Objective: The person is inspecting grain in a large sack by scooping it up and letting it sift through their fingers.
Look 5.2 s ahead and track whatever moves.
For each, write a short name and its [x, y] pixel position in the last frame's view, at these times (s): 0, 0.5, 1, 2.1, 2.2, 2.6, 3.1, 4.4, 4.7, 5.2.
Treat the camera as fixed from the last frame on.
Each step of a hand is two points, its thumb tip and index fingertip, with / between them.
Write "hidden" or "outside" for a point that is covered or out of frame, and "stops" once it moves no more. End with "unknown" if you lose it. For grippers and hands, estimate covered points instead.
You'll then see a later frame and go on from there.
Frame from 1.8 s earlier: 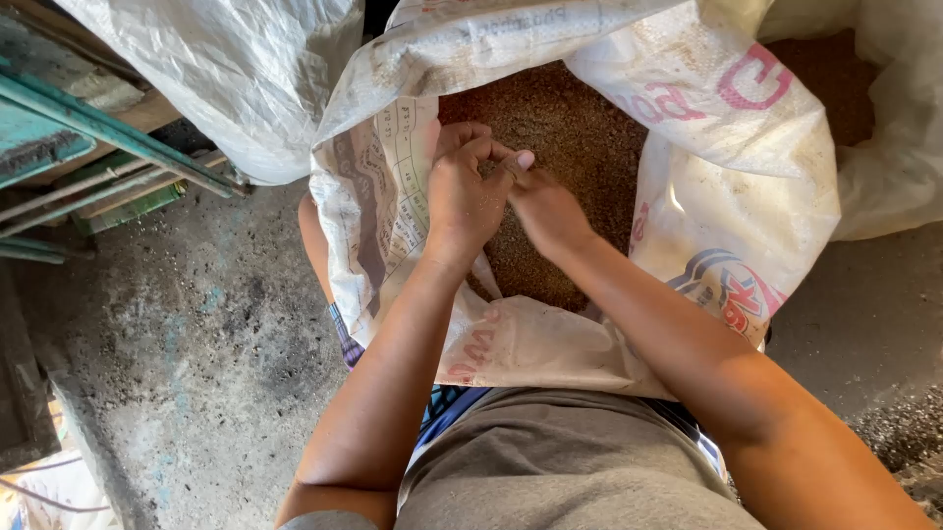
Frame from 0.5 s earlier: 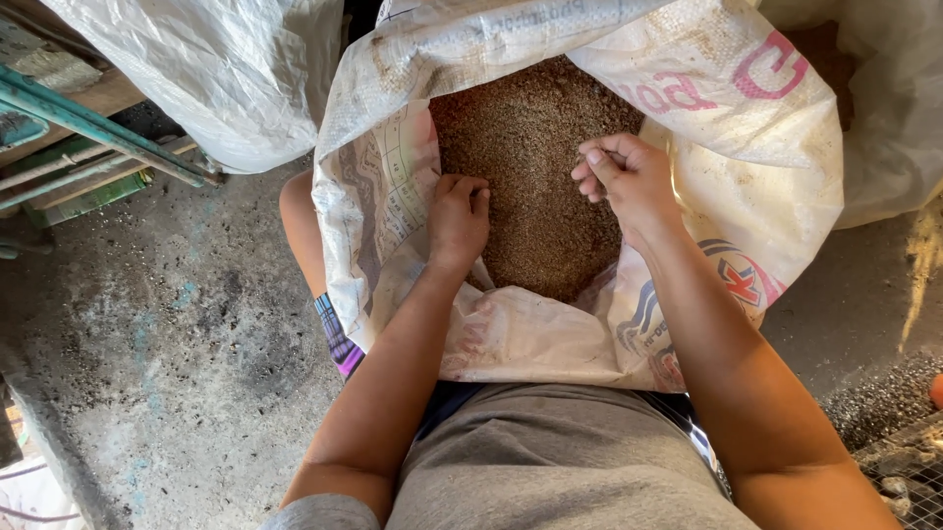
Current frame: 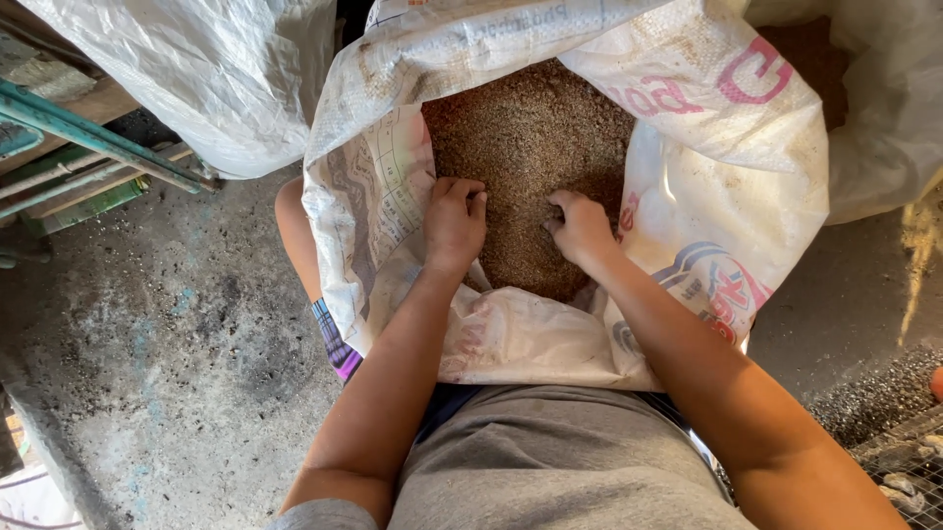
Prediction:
handful of brown grain: hidden hidden hidden [547, 156] [546, 160] [544, 159] [540, 167] [554, 168] [543, 186] [533, 162]
left hand: [476, 189]/[477, 187] [476, 189]/[477, 186] [474, 189]/[475, 183] [525, 174]/[517, 135] [517, 176]/[514, 139] [518, 173]/[528, 148] [516, 171]/[529, 158] [548, 161]/[518, 141] [554, 178]/[524, 161] [541, 162]/[492, 183]
right hand: [549, 223]/[549, 200] [581, 168]/[569, 164] [586, 140]/[575, 185] [570, 153]/[566, 161] [575, 168]/[569, 153] [574, 144]/[560, 169] [567, 152]/[554, 174] [561, 165]/[577, 145] [571, 154]/[562, 166] [540, 179]/[564, 173]

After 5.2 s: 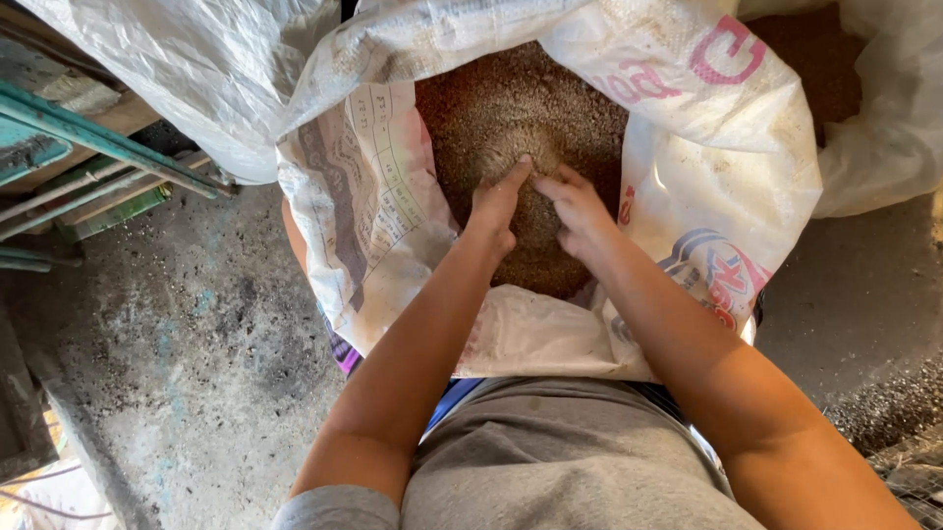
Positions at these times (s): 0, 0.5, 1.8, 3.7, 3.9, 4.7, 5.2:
handful of brown grain: [525, 159] [533, 177] [532, 174] [852, 37] [874, 25] [873, 24] [832, 30]
left hand: [529, 158]/[486, 181] [515, 135]/[516, 175] [516, 147]/[477, 167] [827, 26]/[841, 14] outside outside [812, 41]/[807, 22]
right hand: [531, 175]/[558, 169] [547, 154]/[543, 184] [533, 148]/[563, 142] [902, 0]/[904, 8] outside/[916, 5] outside outside/[870, 10]

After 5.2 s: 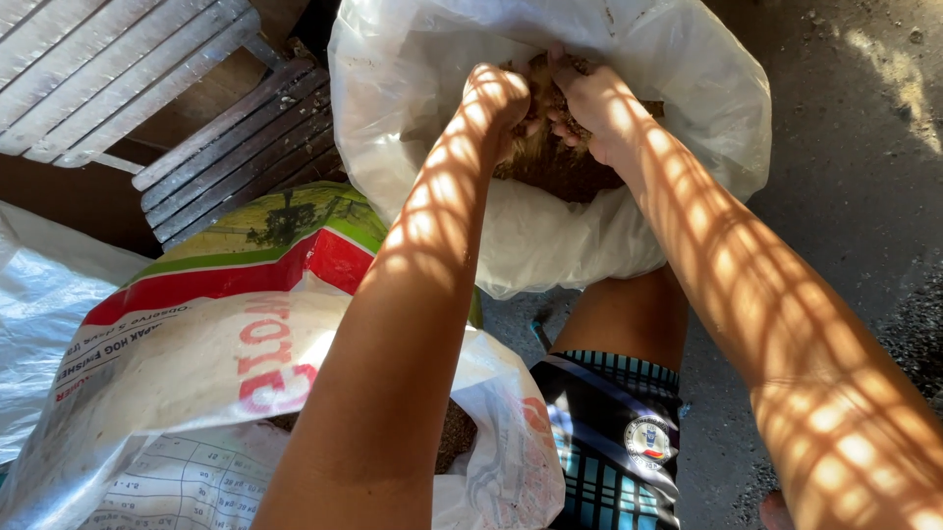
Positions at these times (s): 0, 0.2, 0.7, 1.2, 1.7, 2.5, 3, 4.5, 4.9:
handful of brown grain: [545, 109] [542, 107] hidden hidden hidden hidden [575, 127] hidden hidden
left hand: [546, 113]/[538, 89] [534, 128]/[540, 104] [540, 116]/[526, 91] [540, 106]/[520, 97] [516, 106]/[509, 111] [527, 104]/[529, 110] [486, 243]/[471, 238] [329, 502]/[333, 466] [331, 499]/[336, 462]
right hand: [545, 53]/[548, 100] [551, 99]/[536, 91] [557, 102]/[578, 97] [517, 182]/[508, 156] [547, 68]/[573, 114] [529, 153]/[524, 151] [573, 76]/[559, 103] [539, 114]/[531, 86] [536, 80]/[536, 107]

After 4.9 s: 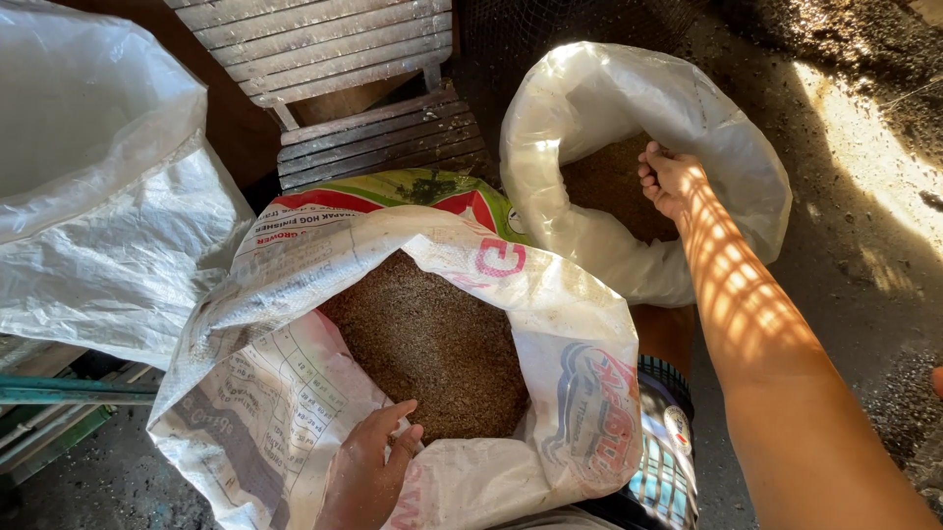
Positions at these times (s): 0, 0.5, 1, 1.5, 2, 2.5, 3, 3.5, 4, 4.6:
left hand: [416, 429]/[414, 404] [417, 427]/[416, 403] [416, 425]/[415, 402] [425, 419]/[422, 396] [421, 422]/[418, 395] [406, 337]/[402, 306] [412, 340]/[392, 347] [399, 357]/[401, 355] [390, 347]/[415, 345] [376, 338]/[425, 332]
right hand: [648, 142]/[644, 160] [645, 145]/[639, 151] [658, 127]/[641, 147] [629, 154]/[630, 150] [661, 146]/[649, 147] [422, 339]/[415, 322] [421, 346]/[462, 329] [439, 367]/[434, 343] [439, 388]/[431, 380] [458, 352]/[474, 360]

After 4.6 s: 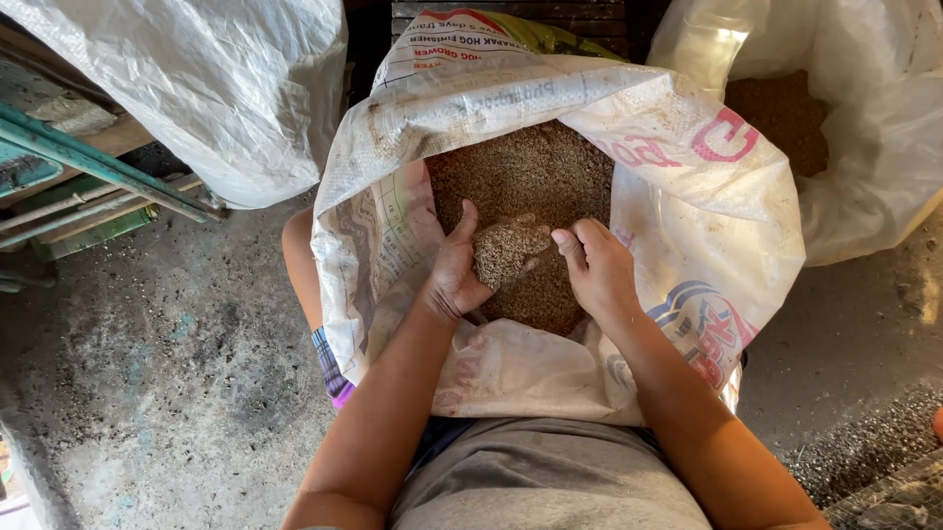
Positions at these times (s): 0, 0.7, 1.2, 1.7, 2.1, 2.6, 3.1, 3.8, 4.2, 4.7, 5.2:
left hand: [480, 194]/[518, 208] [471, 194]/[534, 219] [469, 196]/[538, 220] [468, 194]/[540, 221] [465, 195]/[539, 216] [460, 192]/[532, 210] [466, 195]/[536, 213] [487, 202]/[534, 224] [497, 231]/[498, 220] [502, 240]/[503, 233] [501, 237]/[501, 236]
right hand: [560, 233]/[570, 247] [558, 231]/[561, 230] [561, 229]/[571, 237] [552, 234]/[555, 236] [564, 228]/[571, 229] [563, 234]/[553, 215] [551, 241]/[547, 236] [519, 264]/[495, 247] [581, 223]/[569, 202] [558, 241]/[556, 229] [568, 233]/[560, 230]

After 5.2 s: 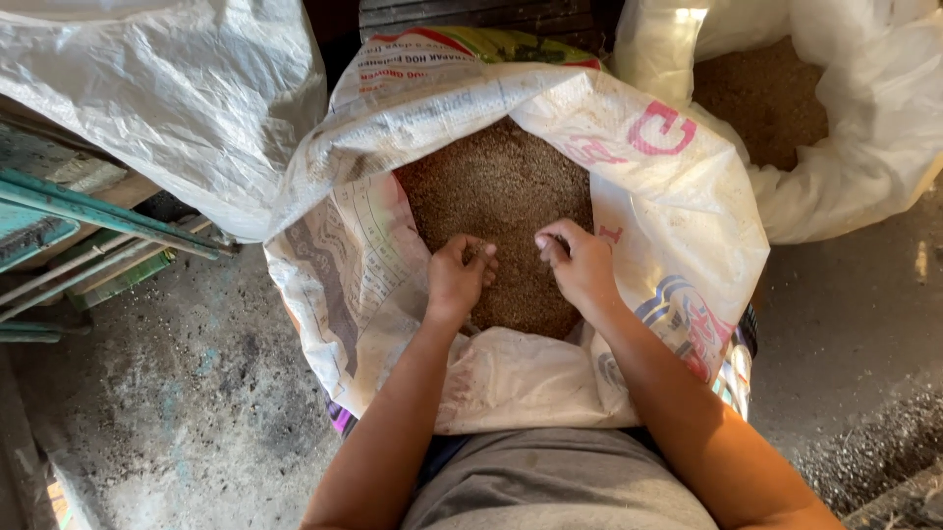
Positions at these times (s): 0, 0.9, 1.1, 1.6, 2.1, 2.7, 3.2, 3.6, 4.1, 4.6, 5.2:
handful of brown grain: hidden hidden hidden hidden hidden hidden hidden [538, 265] [494, 264] [502, 268] [499, 260]
left hand: [483, 246]/[485, 244] [503, 251]/[513, 255] [513, 264]/[516, 263] [493, 249]/[492, 255] [483, 250]/[482, 254] [483, 247]/[487, 255] [479, 251]/[483, 247] [489, 247]/[498, 248] [473, 230]/[509, 239] [456, 219]/[520, 242] [446, 215]/[517, 231]
right hand: [546, 236]/[539, 233] [522, 257]/[520, 251] [517, 264]/[518, 254] [535, 251]/[525, 245] [508, 229]/[498, 216] [558, 238]/[552, 235] [543, 292]/[550, 263] [531, 242]/[521, 254] [522, 255]/[512, 239] [522, 248]/[519, 247] [531, 229]/[538, 243]

